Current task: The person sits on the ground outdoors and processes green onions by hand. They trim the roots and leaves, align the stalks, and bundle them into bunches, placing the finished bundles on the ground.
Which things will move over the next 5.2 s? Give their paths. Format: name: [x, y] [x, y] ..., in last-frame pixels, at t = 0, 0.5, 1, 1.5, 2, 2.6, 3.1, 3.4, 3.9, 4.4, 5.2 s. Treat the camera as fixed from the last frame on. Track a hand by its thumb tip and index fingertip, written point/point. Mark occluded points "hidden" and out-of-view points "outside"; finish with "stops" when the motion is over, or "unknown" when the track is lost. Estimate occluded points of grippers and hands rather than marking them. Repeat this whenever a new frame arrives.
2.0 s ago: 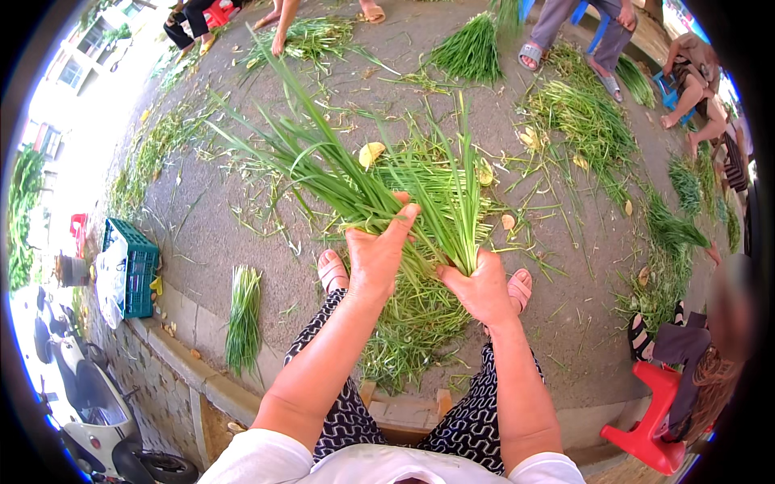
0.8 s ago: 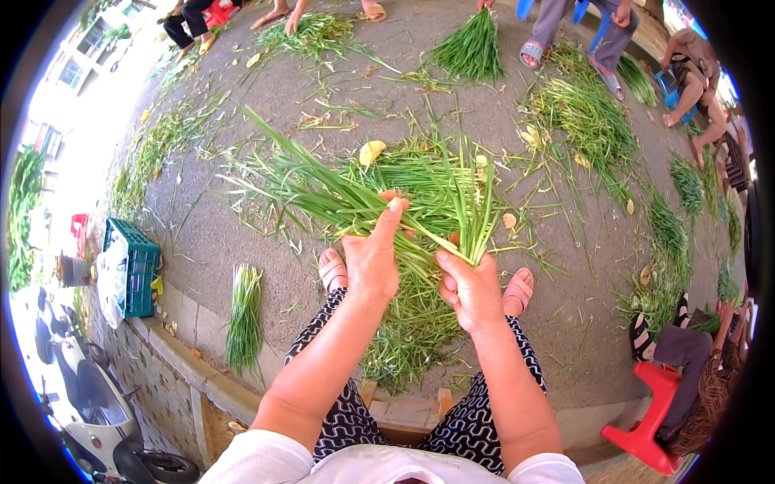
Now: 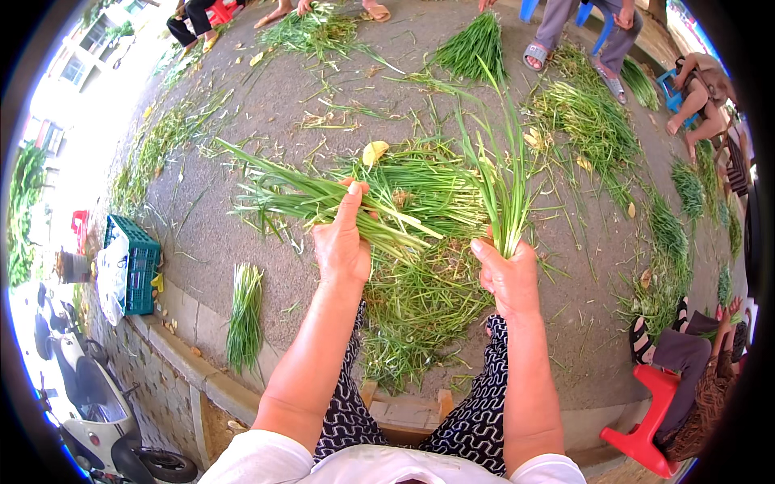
large bunch of untrimmed green onions: [325, 202] [382, 195] [388, 198] [322, 202] [354, 196] [338, 212] [299, 318] [283, 353] [274, 393] [298, 414] [260, 458]
small bunch of trimmed green onions: [506, 203] [469, 219] [469, 223] [555, 214] [444, 200] [398, 203] [377, 319] [346, 381] [347, 414] [383, 441] [411, 463]
left hand: [355, 187]/[349, 181] [428, 222]/[422, 208] [432, 225]/[425, 215] [342, 185]/[338, 182] [405, 214]/[400, 206] [381, 226]/[384, 233] [358, 373]/[359, 356] [341, 408]/[345, 387] [341, 443]/[340, 415] [367, 455]/[367, 432] [303, 483]/[304, 456]
right hand: [476, 244]/[482, 239] [443, 260]/[447, 259] [444, 261]/[449, 258] [542, 217]/[540, 227] [428, 242]/[429, 244] [394, 250]/[397, 257] [374, 384]/[372, 381] [357, 433]/[358, 427] [358, 455]/[353, 444] [375, 473]/[370, 449] [395, 469]/[395, 468]

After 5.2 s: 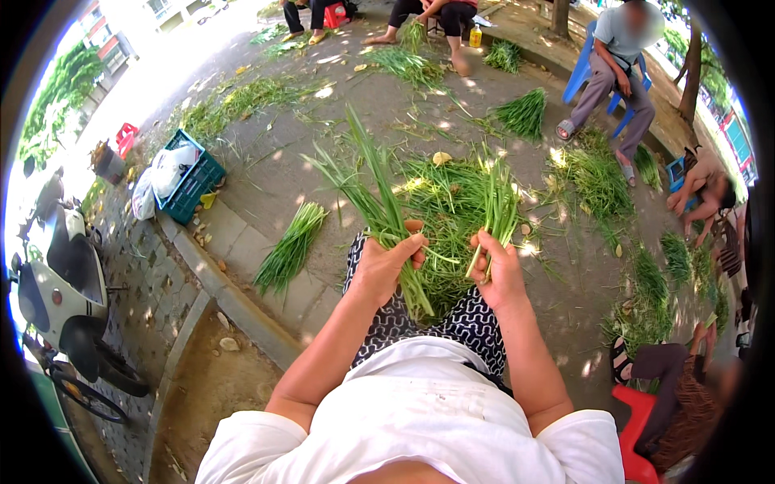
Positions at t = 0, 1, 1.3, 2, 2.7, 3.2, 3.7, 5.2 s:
large bunch of untrimmed green onions: [385, 220] [407, 225] [415, 229] [423, 241] [427, 233] [450, 232] [449, 238] [356, 211]
small bunch of trimmed green onions: [498, 215] [516, 232] [487, 271] [485, 249] [476, 247] [486, 228] [487, 225] [559, 244]
left hand: [419, 237]/[418, 227] [435, 244]/[439, 239] [438, 247]/[442, 244] [447, 260]/[447, 259] [451, 261]/[444, 263] [450, 276]/[450, 277] [458, 277]/[460, 274] [378, 206]/[376, 206]
right hand: [484, 232]/[480, 241] [510, 245]/[503, 250] [466, 303]/[462, 311] [470, 276]/[466, 281] [455, 279]/[450, 286] [449, 270]/[454, 270] [457, 265]/[457, 265] [520, 252]/[525, 253]

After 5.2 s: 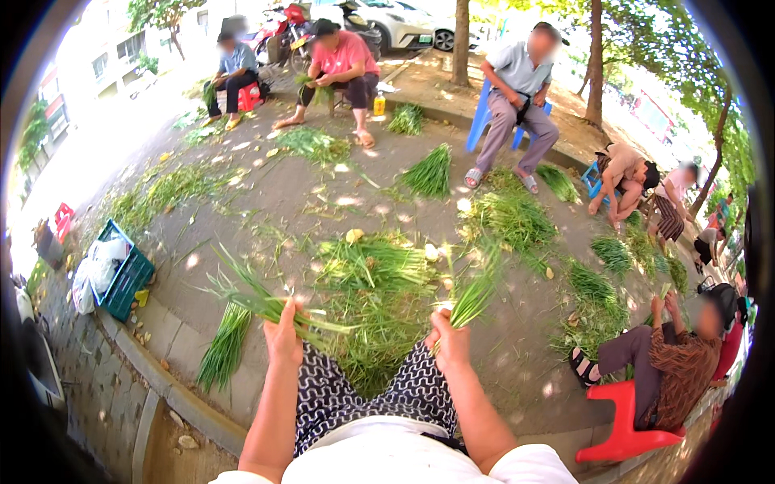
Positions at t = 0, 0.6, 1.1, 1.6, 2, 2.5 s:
large bunch of untrimmed green onions: [272, 307] [289, 307] [344, 309] [343, 316] [331, 322] [329, 321]
small bunch of trimmed green onions: [472, 296] [456, 291] [393, 295] [400, 300] [417, 301] [435, 299]
left hand: [291, 299]/[290, 299] [308, 304]/[310, 304] [366, 340]/[363, 330] [366, 335]/[366, 325] [352, 329]/[353, 325] [348, 325]/[349, 322]
right hand: [435, 315]/[441, 314] [423, 318]/[428, 316] [370, 332]/[372, 331] [373, 333]/[374, 334] [389, 331]/[392, 330] [402, 329]/[405, 327]

